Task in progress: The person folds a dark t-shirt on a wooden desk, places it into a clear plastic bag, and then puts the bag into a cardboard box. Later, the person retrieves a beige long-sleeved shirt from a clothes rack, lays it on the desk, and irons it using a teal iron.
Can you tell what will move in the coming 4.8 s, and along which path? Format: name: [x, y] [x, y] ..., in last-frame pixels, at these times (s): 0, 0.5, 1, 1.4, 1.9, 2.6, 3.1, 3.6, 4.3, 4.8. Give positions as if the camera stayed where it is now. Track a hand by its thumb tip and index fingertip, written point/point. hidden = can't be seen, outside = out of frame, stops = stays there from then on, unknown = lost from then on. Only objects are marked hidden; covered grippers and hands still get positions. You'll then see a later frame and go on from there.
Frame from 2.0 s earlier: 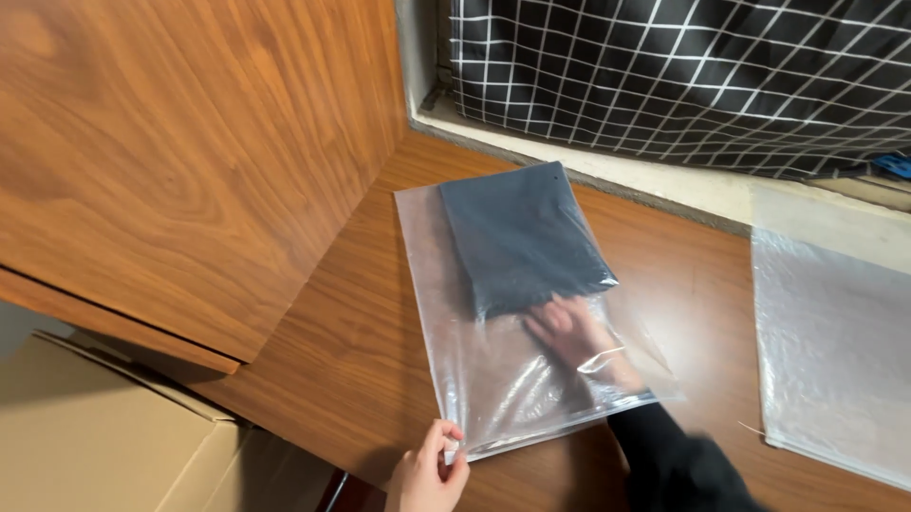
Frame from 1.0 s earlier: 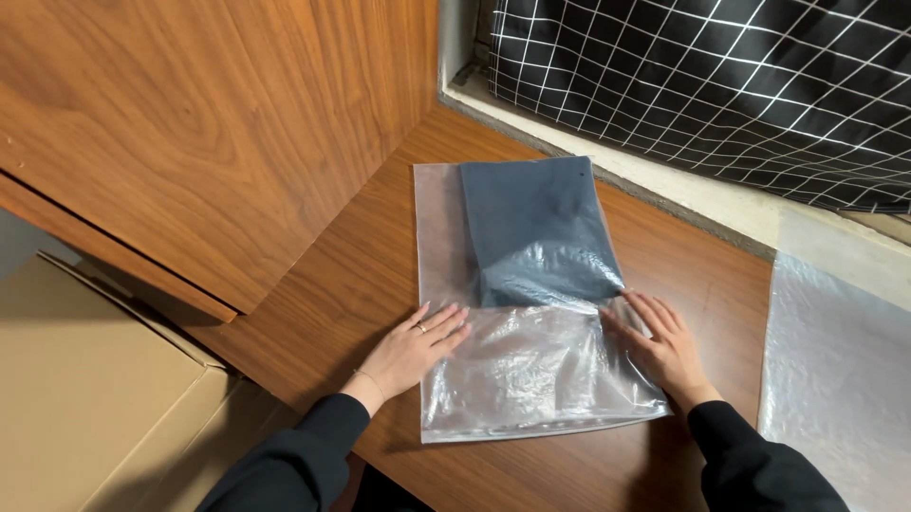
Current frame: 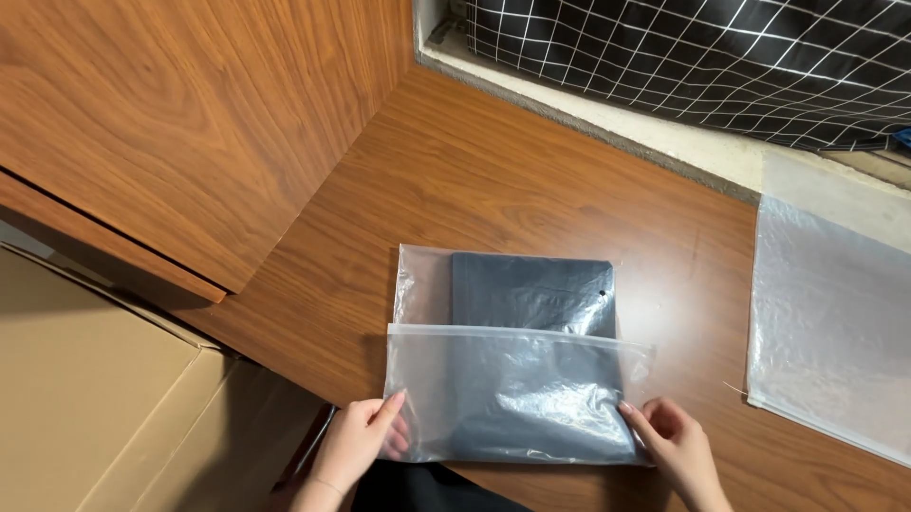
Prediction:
clear plastic zip bag: [512, 356] [513, 354] [515, 356] [512, 355] [517, 301] [506, 372] [471, 355] [388, 295] [390, 265] [390, 265]
folded dark t-shirt: [538, 356] [535, 351] [537, 353] [538, 354] [549, 302] [532, 374] [490, 355] [404, 296] [402, 269] [402, 269]
left hand: [405, 394]/[400, 437] [513, 388]/[504, 336] [514, 390]/[502, 338] [421, 337]/[382, 303] [415, 307]/[405, 290] [376, 348]/[380, 340] [371, 312]/[367, 316] [322, 270]/[293, 248] outside outside
right hand: [625, 408]/[648, 427] [536, 375]/[549, 328] [527, 376]/[544, 326] [613, 363]/[646, 317] [628, 316]/[643, 302] [646, 422]/[631, 389] [576, 380]/[583, 372] [470, 338]/[477, 337] [465, 352]/[474, 354] outside

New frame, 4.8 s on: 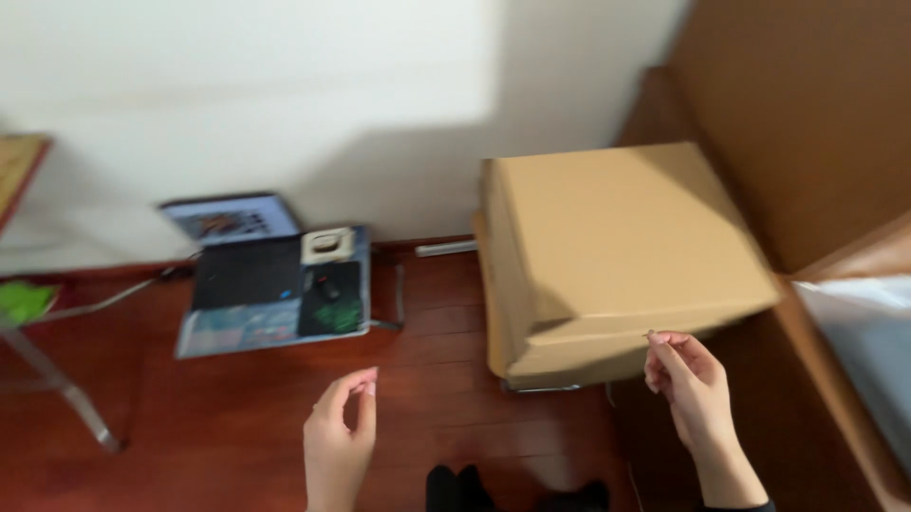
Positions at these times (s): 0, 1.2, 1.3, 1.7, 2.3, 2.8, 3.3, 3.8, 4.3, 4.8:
flat cardboard box: hidden [548, 198] [548, 198] [548, 198] [551, 188] [540, 174] [479, 148] [446, 143] [303, 182] [272, 161]
left hand: [369, 391]/[375, 375] [322, 181]/[324, 177] [324, 162]/[327, 160] [337, 143]/[342, 146] [352, 169]/[355, 178] [376, 171]/[379, 178] [462, 165]/[441, 184] [419, 153]/[400, 165] [255, 230]/[240, 233] [158, 249]/[186, 235]
right hand: [660, 340]/[660, 347] [461, 111]/[461, 113] [437, 108]/[440, 110] [464, 195]/[463, 200] [518, 222]/[503, 242] [505, 205]/[494, 223] [463, 172]/[441, 184] [415, 181]/[401, 187] [428, 231]/[426, 242] [474, 189]/[474, 191]

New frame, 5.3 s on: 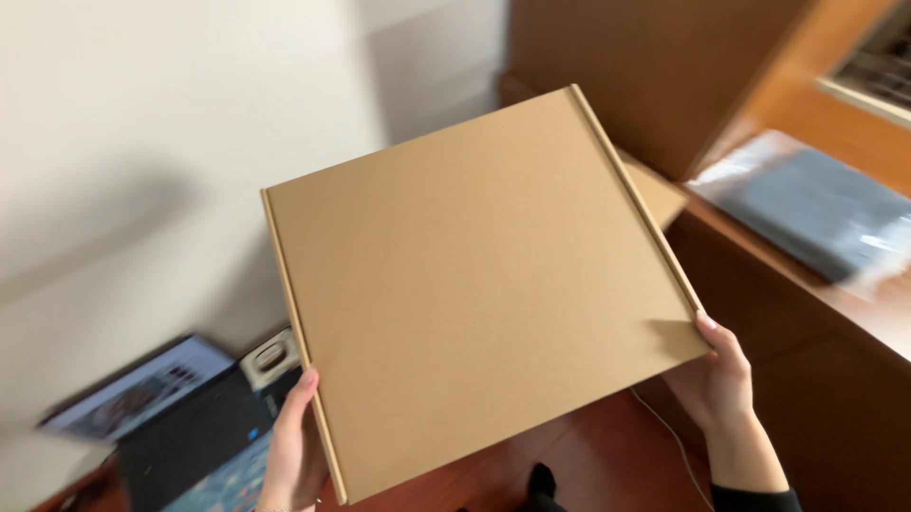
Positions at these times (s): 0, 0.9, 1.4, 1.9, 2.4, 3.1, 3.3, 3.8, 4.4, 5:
flat cardboard box: [477, 292] outside outside outside outside outside outside outside outside outside
left hand: [314, 374]/[352, 358] [908, 341]/[874, 327] outside outside outside outside outside outside [815, 175]/[815, 163] [780, 222]/[773, 203]
right hand: [700, 317]/[665, 301] outside outside outside outside outside outside outside outside [894, 205]/[894, 235]

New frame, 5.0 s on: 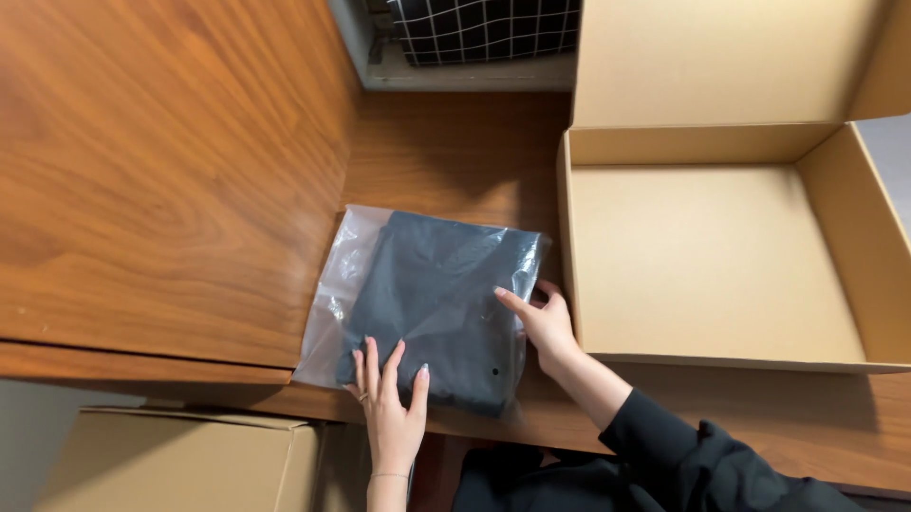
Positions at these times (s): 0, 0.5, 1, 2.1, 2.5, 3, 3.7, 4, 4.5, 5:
clear plastic zip bag: [423, 309] [426, 313] [550, 313] [704, 239] [704, 239] [704, 239] hidden hidden hidden hidden
folded dark t-shirt: [438, 310] [436, 313] [574, 308] [722, 239] [722, 239] [722, 239] hidden hidden hidden hidden
flat cardboard box: [712, 242] [712, 242] [712, 242] [712, 242] [720, 202] [659, 208] [628, 240] [621, 234] [763, 222] [823, 224]
left hand: [423, 373]/[405, 344] [351, 334]/[304, 322] [416, 298]/[424, 285] [604, 97]/[592, 73] [597, 63]/[556, 30] [434, 191]/[456, 178] [468, 331]/[455, 315] [472, 328]/[464, 306] [433, 300]/[435, 258] [453, 288]/[442, 234]
right hand: [499, 291]/[531, 284] [471, 308]/[477, 270] [682, 264]/[667, 250] outside [880, 305]/[860, 323] [816, 275]/[789, 277] [806, 331]/[800, 321] [784, 328]/[780, 308] outside outside

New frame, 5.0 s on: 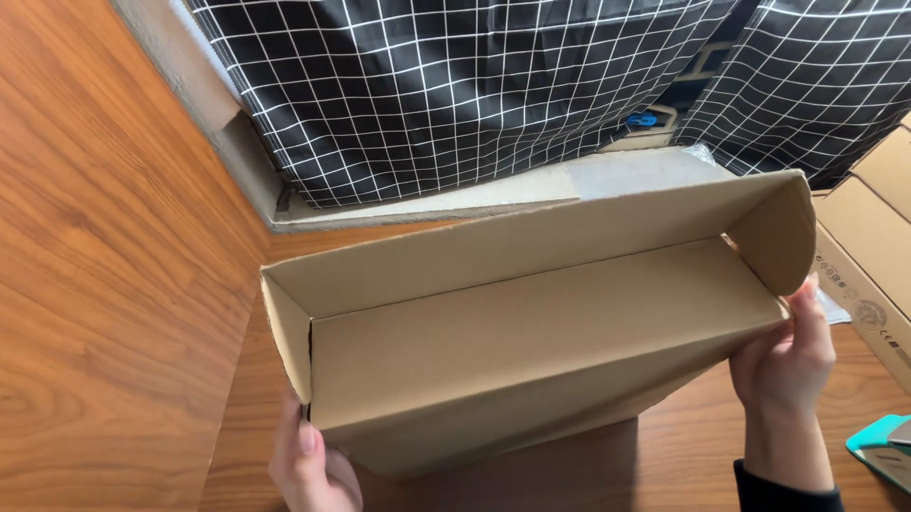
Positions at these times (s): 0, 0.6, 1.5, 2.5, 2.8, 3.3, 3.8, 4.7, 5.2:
flat cardboard box: [534, 341] [541, 361] outside outside outside outside outside outside outside
left hand: [309, 426]/[309, 372] [271, 402]/[312, 339] outside outside outside outside outside outside outside
right hand: [803, 281]/[776, 269] [881, 266]/[776, 247] outside/[797, 479] outside outside outside outside outside outside

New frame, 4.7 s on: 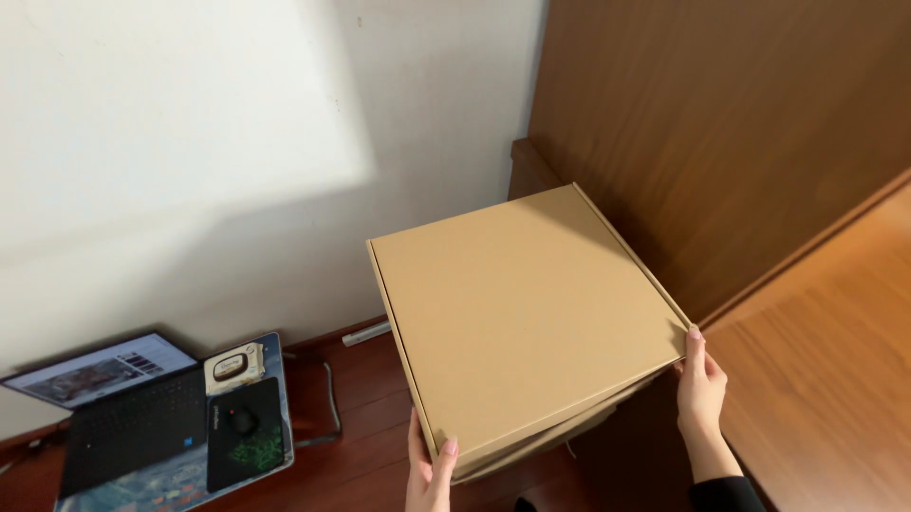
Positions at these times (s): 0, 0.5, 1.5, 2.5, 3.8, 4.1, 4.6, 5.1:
flat cardboard box: [524, 320] [514, 310] [527, 287] hidden hidden hidden hidden hidden
left hand: [451, 443]/[416, 409] [439, 422]/[419, 407] [499, 338]/[486, 273] outside unknown
right hand: [695, 329]/[674, 351] [691, 318]/[668, 327] outside outside unknown

